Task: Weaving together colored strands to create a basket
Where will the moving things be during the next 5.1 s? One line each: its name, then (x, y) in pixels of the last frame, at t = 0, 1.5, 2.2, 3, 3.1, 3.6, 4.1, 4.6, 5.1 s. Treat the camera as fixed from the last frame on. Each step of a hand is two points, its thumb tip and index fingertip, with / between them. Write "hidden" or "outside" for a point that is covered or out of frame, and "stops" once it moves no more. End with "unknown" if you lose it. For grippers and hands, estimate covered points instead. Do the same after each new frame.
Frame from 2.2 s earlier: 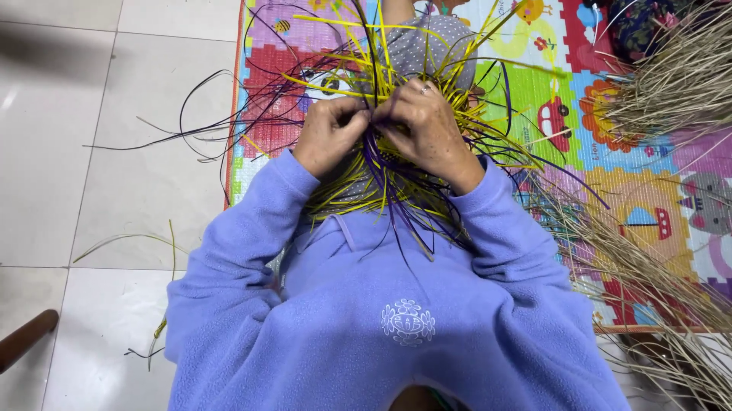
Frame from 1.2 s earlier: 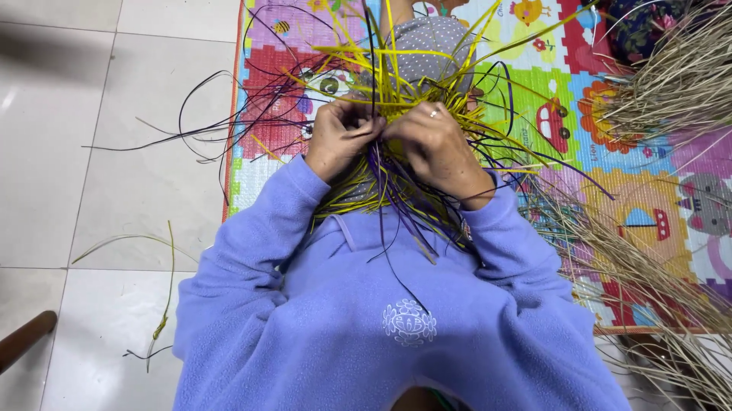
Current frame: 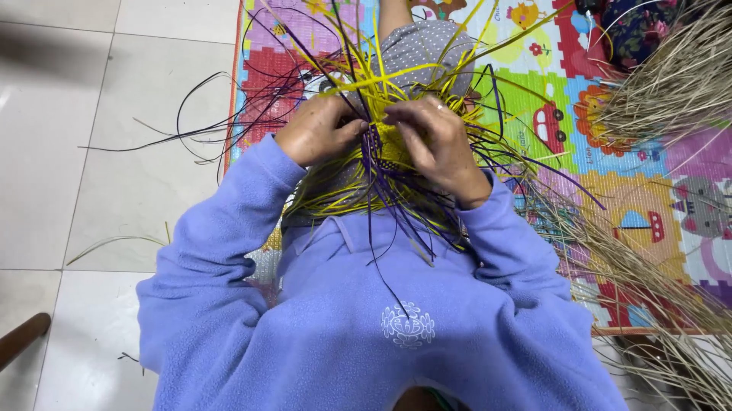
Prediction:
yellow and purple woven basket: (391, 144) (389, 143) (389, 142) (386, 138) (386, 135) (389, 135) (392, 135) (395, 134) (400, 131)
left hand: (363, 127)/(359, 125) (360, 120)/(356, 112) (363, 137)/(362, 137) (366, 127)/(362, 123) (364, 122)/(361, 121) (360, 120)/(362, 119) (375, 130)/(371, 128) (368, 123)/(365, 126) (376, 108)/(365, 125)
right hand: (398, 126)/(386, 112) (366, 114)/(369, 112) (369, 113)/(373, 107) (367, 104)/(363, 100) (373, 106)/(374, 101) (370, 141)/(371, 133) (381, 129)/(388, 106) (383, 147)/(387, 147) (382, 177)/(389, 180)

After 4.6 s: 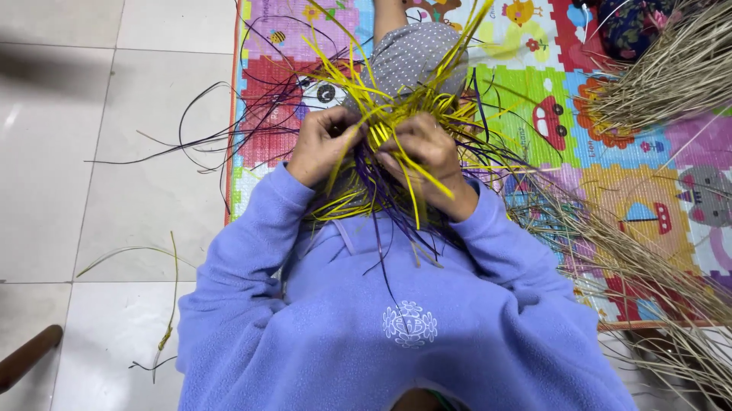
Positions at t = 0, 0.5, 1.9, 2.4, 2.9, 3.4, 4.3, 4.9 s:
yellow and purple woven basket: (392, 139) (397, 137) (399, 131) (401, 123) (403, 124) (404, 125) (418, 130) (409, 127)
left hand: (366, 130)/(362, 132) (373, 115)/(362, 131) (373, 125)/(368, 127) (367, 101)/(365, 105) (343, 116)/(346, 115) (351, 172)/(351, 170) (363, 171)/(354, 151) (351, 118)/(355, 138)
right hand: (381, 153)/(384, 153) (380, 183)/(387, 185) (402, 153)/(380, 146) (374, 186)/(371, 176) (384, 185)/(385, 177) (385, 178)/(386, 174) (427, 134)/(446, 107) (431, 165)/(434, 128)

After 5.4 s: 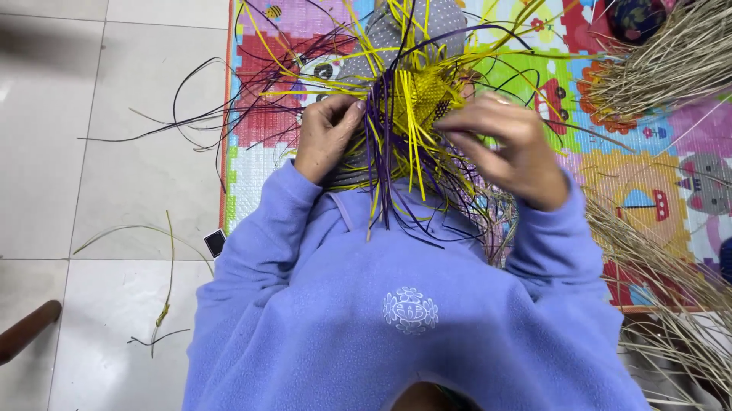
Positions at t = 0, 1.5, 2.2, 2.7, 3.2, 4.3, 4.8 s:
yellow and purple woven basket: (417, 100) (415, 108) (420, 124) (422, 108) stops
long purple strand: hidden hidden hidden (218, 109) (224, 118) (390, 125) (493, 136)
left hand: (360, 109)/(364, 112) (383, 134)/(368, 123) (246, 172)/(256, 186) (225, 143)/(225, 139) (230, 151)/(229, 152) (352, 148)/(364, 164) (306, 148)/(311, 158)
right hand: (450, 141)/(439, 129) (394, 149)/(420, 124) (384, 184)/(406, 154) (403, 189)/(403, 157) (436, 182)/(432, 164) (436, 110)/(418, 120) unknown

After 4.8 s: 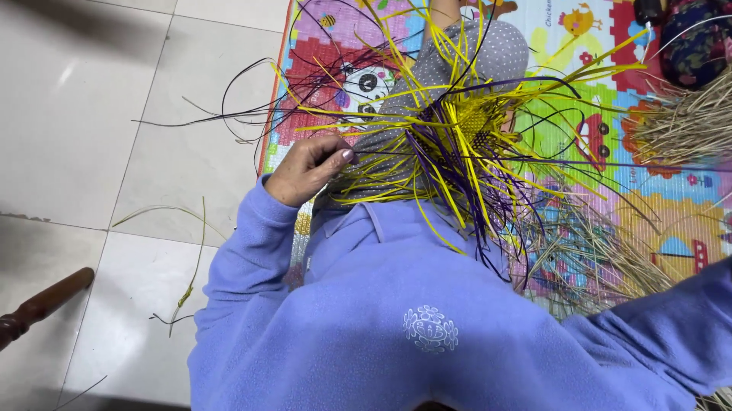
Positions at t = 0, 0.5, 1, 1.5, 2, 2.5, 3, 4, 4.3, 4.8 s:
yellow and purple woven basket: (467, 123) (467, 123) (467, 123) (459, 131) (454, 125) (447, 124) (457, 122) (452, 127) stops
long purple strand: (538, 161) (548, 208) (432, 186) (386, 153) (404, 127) (401, 132) (386, 140) (401, 128) (408, 124) (411, 123)
left hand: (348, 154)/(351, 164) (373, 163)/(372, 173) (423, 195)/(427, 191) (329, 184)/(332, 181) (385, 139)/(386, 132) (390, 144)/(388, 149) (358, 167)/(350, 173) (384, 138)/(381, 147) (398, 131)/(402, 128) (401, 133)/(402, 126)

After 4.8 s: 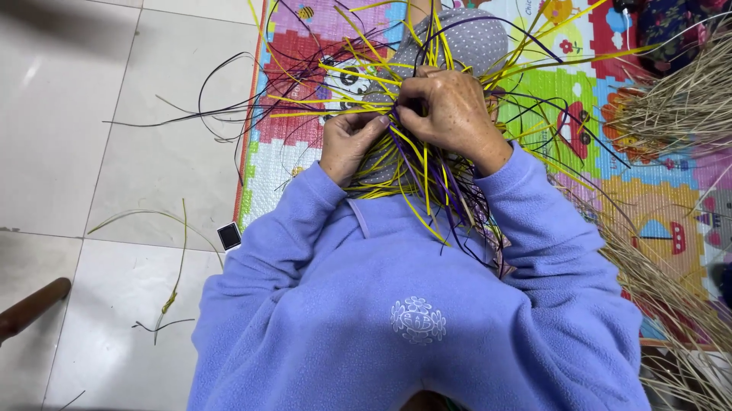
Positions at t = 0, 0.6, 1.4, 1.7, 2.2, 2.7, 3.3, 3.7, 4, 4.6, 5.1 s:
yellow and purple woven basket: (432, 119) (432, 121) (435, 120) (436, 119) (434, 120) (435, 118) (432, 123) (435, 119) (442, 117) (449, 118) (455, 120)
left hand: (382, 125)/(383, 118) (386, 127)/(385, 119) (393, 130)/(390, 127) (394, 130)/(391, 126) (393, 133)/(390, 132) (393, 137)/(391, 134) (389, 138)/(385, 127) (388, 128)/(388, 130) (396, 127)/(396, 125) (395, 128)/(396, 133) (399, 133)/(396, 130)
right hand: (407, 109)/(410, 105) (393, 112)/(400, 112) (403, 112)/(406, 111) (403, 116)/(401, 113) (406, 120)/(407, 116) (404, 121)/(409, 117) (391, 126)/(384, 123) (388, 123)/(397, 136) (408, 126)/(413, 135) (420, 138)/(419, 142) (421, 129)/(426, 133)

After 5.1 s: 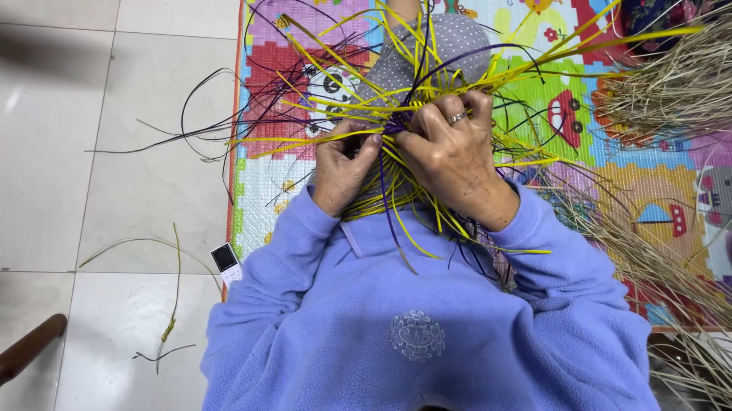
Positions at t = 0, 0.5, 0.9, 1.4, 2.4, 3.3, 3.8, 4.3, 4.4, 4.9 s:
right hand: (400, 135)/(404, 138) (398, 145)/(406, 141) (391, 152)/(398, 151) (414, 150)/(396, 167) (404, 137)/(407, 144) (399, 151)/(398, 148) (387, 159)/(378, 147) (367, 157)/(367, 158) (370, 154)/(372, 158) (429, 166)/(425, 163)

